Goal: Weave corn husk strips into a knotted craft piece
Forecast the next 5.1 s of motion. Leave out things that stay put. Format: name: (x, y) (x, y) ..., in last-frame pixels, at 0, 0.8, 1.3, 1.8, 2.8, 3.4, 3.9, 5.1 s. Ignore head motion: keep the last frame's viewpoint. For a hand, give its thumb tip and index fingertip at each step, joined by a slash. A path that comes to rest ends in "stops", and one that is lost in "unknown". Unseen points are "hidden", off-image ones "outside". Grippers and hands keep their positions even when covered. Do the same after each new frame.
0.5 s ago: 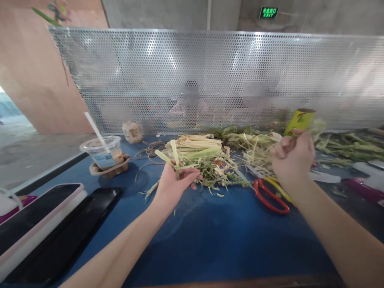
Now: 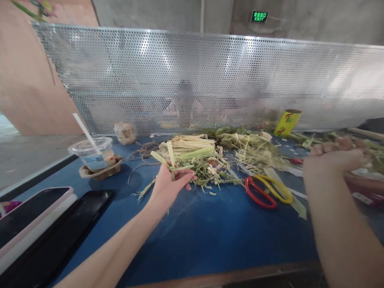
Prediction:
pale corn husk strip craft piece with loose flat ends: (170, 165) (187, 168) (199, 176) (197, 175) (199, 176) (195, 176) (192, 172) (197, 177)
left hand: (195, 173)/(177, 168) (195, 169)/(198, 166) (205, 181)/(205, 172) (199, 173)/(198, 161) (204, 176)/(207, 172) (200, 176)/(200, 175) (199, 178)/(196, 171) (200, 177)/(197, 175)
right hand: (358, 130)/(331, 140) (199, 170)/(199, 170) (200, 174)/(198, 179) (201, 168)/(204, 178) (203, 170)/(205, 167) (202, 192)/(196, 195) (210, 177)/(204, 178) (209, 175)/(208, 163)

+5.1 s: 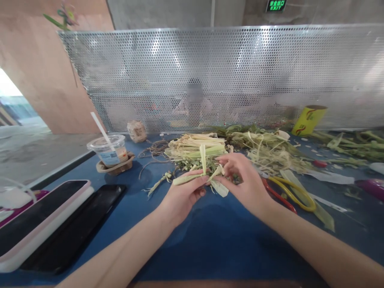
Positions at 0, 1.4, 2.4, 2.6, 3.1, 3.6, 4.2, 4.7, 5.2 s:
pale corn husk strip craft piece with loose flat ends: (206, 176) (204, 173) (201, 176) (202, 177) (210, 182) (212, 182) (205, 183) (205, 180) (200, 165)
left hand: (209, 176)/(206, 174) (211, 179)/(210, 178) (209, 174)/(208, 176) (210, 175)/(207, 177) (218, 184)/(219, 181) (222, 189)/(222, 195) (216, 183)/(214, 188) (217, 182)/(219, 189) (201, 171)/(204, 173)
right hand: (219, 174)/(218, 161) (220, 195)/(211, 192) (216, 206)/(208, 200) (216, 215)/(204, 204) (226, 179)/(220, 176) (220, 181)/(235, 174) (222, 183)/(216, 185) (217, 181)/(218, 183) (224, 168)/(217, 165)

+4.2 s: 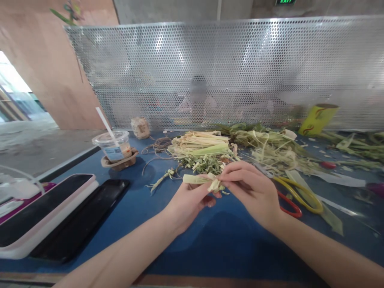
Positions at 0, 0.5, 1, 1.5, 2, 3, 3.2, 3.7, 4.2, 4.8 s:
pale corn husk strip craft piece with loose flat ends: (209, 181) (209, 178) (204, 163) (171, 143) (174, 145) (204, 164) (204, 164) (203, 166) (196, 161) (195, 154)
pale green knotted husk piece: hidden hidden hidden (229, 174) (231, 177) (223, 170) (223, 171) (222, 171) (217, 171) (217, 173)
left hand: (220, 181)/(218, 186) (221, 179)/(223, 187) (205, 168)/(207, 171) (180, 146)/(178, 147) (181, 148)/(180, 148) (216, 170)/(213, 176) (215, 170)/(211, 177) (219, 174)/(216, 178) (203, 165)/(202, 169) (214, 175)/(204, 157)
right hand: (226, 181)/(221, 183) (222, 179)/(222, 181) (228, 166)/(222, 163) (247, 190)/(239, 187) (240, 187)/(237, 184) (226, 173)/(223, 169) (222, 179)/(218, 170) (218, 179)/(220, 170) (221, 175)/(225, 172) (220, 182)/(221, 183)

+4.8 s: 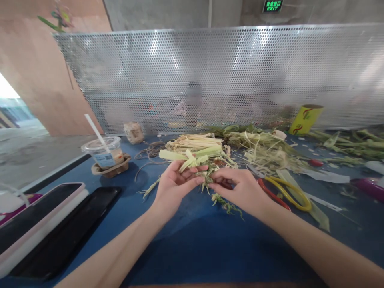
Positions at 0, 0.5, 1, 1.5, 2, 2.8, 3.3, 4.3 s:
pale corn husk strip craft piece with loose flat ends: (185, 159) (173, 155) (169, 153) (177, 154) (188, 159) (196, 164) (194, 166) (186, 163)
left hand: (204, 179)/(194, 161) (193, 169)/(183, 157) (186, 162)/(178, 155) (186, 161)/(178, 158) (196, 165)/(188, 161) (196, 171)/(195, 165) (195, 171)/(194, 164) (177, 160)/(185, 162)
right hand: (211, 186)/(212, 187) (215, 182)/(206, 184) (215, 176)/(213, 179) (223, 166)/(225, 171) unknown

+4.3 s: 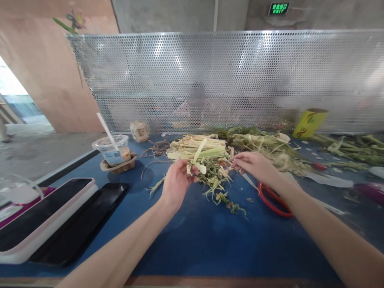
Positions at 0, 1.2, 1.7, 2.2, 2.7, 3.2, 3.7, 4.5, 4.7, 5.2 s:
pale corn husk strip craft piece with loose flat ends: (193, 162) (208, 171) (205, 171) (203, 172) (204, 173) (205, 172) (208, 181) (211, 175) stops
left hand: (185, 159)/(193, 161) (212, 174)/(214, 174) (209, 172)/(212, 170) (209, 175)/(205, 172) (210, 177)/(207, 172) (210, 177)/(207, 171) (214, 184)/(214, 183) (218, 183)/(216, 178) (221, 184)/(218, 181) (219, 182)/(219, 181)
right hand: (235, 162)/(232, 163) (220, 177)/(216, 182) (218, 184)/(206, 181) (216, 186)/(210, 190) (218, 177)/(213, 178) (220, 177)/(218, 170) (224, 195)/(211, 195) (214, 182)/(223, 163) (215, 182)/(221, 174) (219, 177)/(226, 184)

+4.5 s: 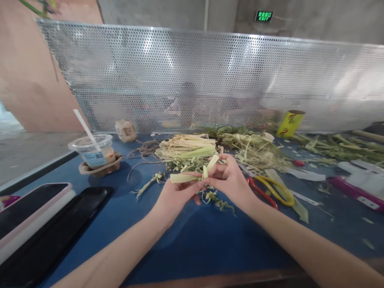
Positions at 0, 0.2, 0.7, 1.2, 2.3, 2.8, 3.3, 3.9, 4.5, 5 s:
pale corn husk strip craft piece with loose flat ends: (200, 174) (201, 175) (199, 176) (197, 179) (194, 179) (191, 179) stops
left hand: (207, 182)/(205, 178) (209, 183)/(207, 181) (208, 182)/(208, 181) (206, 177)/(206, 182) (202, 175)/(201, 182) (202, 175)/(199, 179) (203, 176)/(199, 181) (202, 177)/(199, 179) (205, 180)/(201, 181) (204, 181)/(201, 180)
right hand: (203, 182)/(212, 162) (204, 182)/(210, 174) (208, 176)/(215, 183) (207, 181)/(208, 187) (207, 187)/(203, 182) (204, 190)/(197, 183) (202, 189)/(197, 186) stops

